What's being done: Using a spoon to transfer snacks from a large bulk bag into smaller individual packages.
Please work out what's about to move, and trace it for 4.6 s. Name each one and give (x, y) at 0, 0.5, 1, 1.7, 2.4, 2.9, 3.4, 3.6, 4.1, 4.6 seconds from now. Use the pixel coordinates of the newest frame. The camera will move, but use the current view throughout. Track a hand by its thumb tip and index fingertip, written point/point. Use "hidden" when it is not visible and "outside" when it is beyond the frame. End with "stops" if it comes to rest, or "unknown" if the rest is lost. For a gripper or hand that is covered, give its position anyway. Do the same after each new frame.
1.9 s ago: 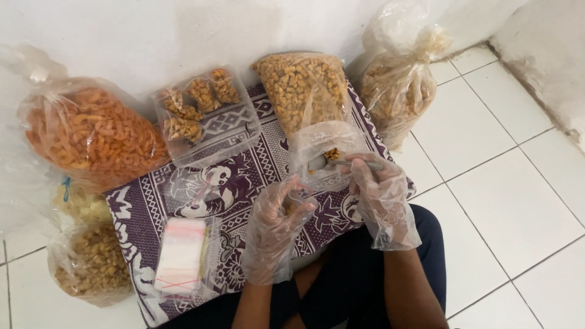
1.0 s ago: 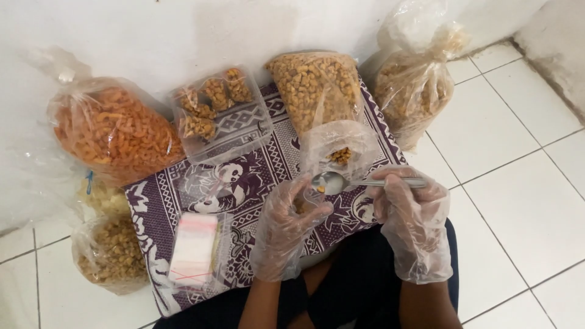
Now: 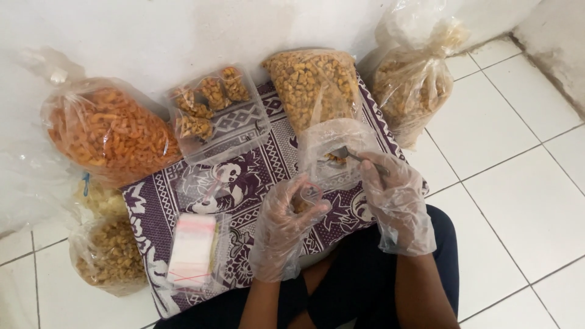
metal spoon: (358, 158) (348, 160) (351, 162) (361, 161) (371, 182) (356, 203) (365, 157) (360, 154) (353, 160) (350, 163)
left hand: (333, 211)/(307, 176) (335, 209)/(308, 174) (335, 209)/(308, 174) (336, 206)/(316, 189) (333, 206)/(321, 189) (333, 203)/(327, 197) (337, 203)/(312, 182) (337, 203)/(312, 183) stops
right hand: (368, 159)/(360, 157) (355, 157)/(349, 156) (362, 156)/(354, 157) (383, 154)/(369, 155) (404, 171)/(388, 171) (374, 203)/(367, 198) (377, 159)/(369, 157) (370, 156)/(363, 154) (361, 158)/(355, 158) (356, 163)/(351, 166)

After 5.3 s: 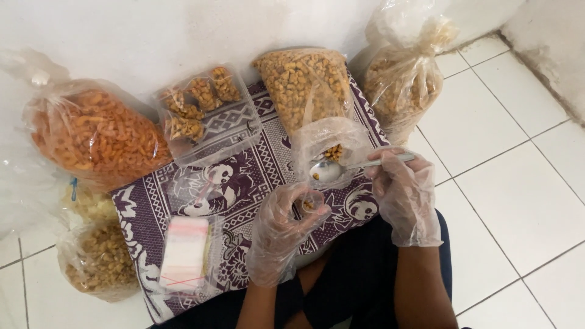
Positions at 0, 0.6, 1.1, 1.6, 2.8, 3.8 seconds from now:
metal spoon: (358, 165) (358, 189) (361, 161) (348, 158) (357, 174) (357, 182)
right hand: (383, 157)/(368, 157) (380, 179)/(365, 182) (377, 160)/(367, 157) (357, 153)/(349, 159) (386, 164)/(372, 165) (386, 174)/(369, 175)

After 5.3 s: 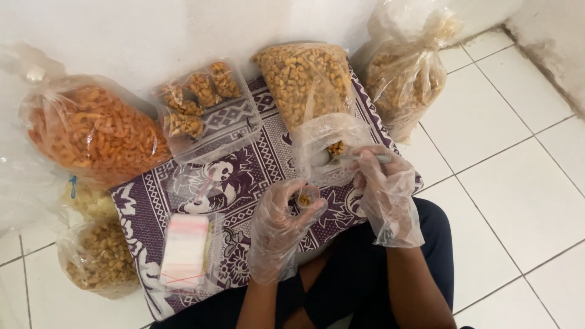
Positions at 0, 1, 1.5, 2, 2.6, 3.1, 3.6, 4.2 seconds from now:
metal spoon: (347, 157) (361, 181) (357, 188) (357, 191) (351, 152) (353, 155) (348, 163) (359, 167)
right hand: (362, 150)/(352, 152) (394, 170)/(374, 176) (383, 181)/(368, 181) (378, 191)/(368, 180) (360, 158)/(358, 161) (363, 155)/(357, 157) (356, 160)/(355, 164) (362, 166)/(356, 168)

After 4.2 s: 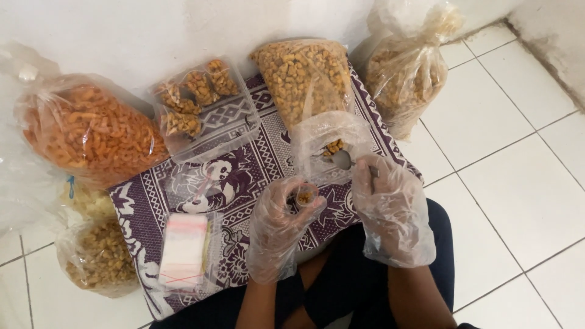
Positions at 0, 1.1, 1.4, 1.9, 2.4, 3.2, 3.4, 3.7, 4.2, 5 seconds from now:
metal spoon: (357, 165) (352, 157) (359, 158) (360, 169) (356, 186) (351, 153) (350, 148) (348, 153) (357, 158) (355, 183)
right hand: (361, 163)/(355, 166) (375, 146)/(363, 152) (387, 147)/(372, 151) (390, 158)/(374, 164) (382, 179)/(371, 182) (355, 153)/(350, 146) (357, 150)/(353, 145) (362, 145)/(355, 151) (376, 148)/(366, 152) (372, 172)/(358, 178)

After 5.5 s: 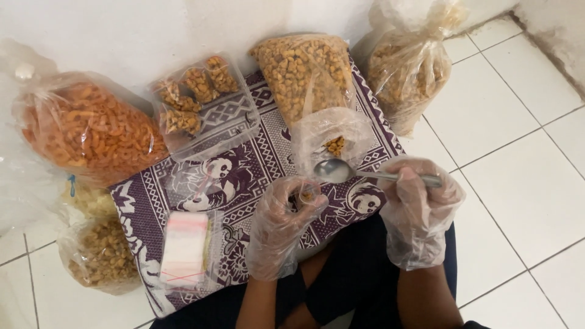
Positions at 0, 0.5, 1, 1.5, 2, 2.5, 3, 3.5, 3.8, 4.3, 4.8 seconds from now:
metal spoon: (370, 175) (356, 147) (352, 152) (365, 156) (364, 181) (350, 196) (356, 199) (364, 159) (356, 151) (359, 162) (368, 170)
left hand: (318, 186)/(319, 184) (321, 201)/(302, 188) (325, 195)/(299, 183) (330, 196)/(309, 187) (328, 196)/(307, 189) (335, 205)/(308, 185) (326, 198)/(321, 189) (338, 203)/(317, 185) (337, 202)/(315, 186) (334, 200)/(314, 187) (330, 202)/(312, 187)
right hand: (395, 164)/(381, 174) (365, 143)/(358, 147) (365, 141)/(358, 145) (385, 149)/(378, 150) (391, 168)/(378, 178) (366, 183)/(354, 189) (372, 189)/(366, 180) (384, 164)/(366, 165) (375, 150)/(357, 150) (378, 154)/(371, 157) (390, 159)/(378, 165)

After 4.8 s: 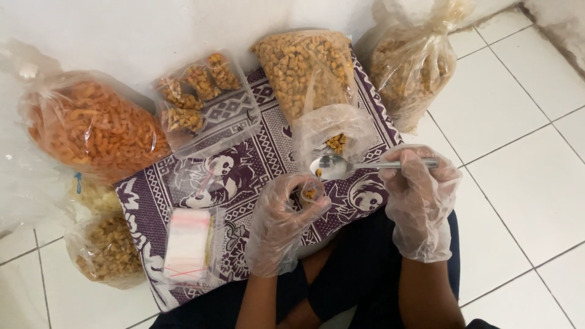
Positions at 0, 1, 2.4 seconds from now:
metal spoon: (368, 165) (349, 137) (357, 134)
right hand: (391, 154)/(379, 160) (366, 128)/(360, 134) (366, 127)/(366, 132)

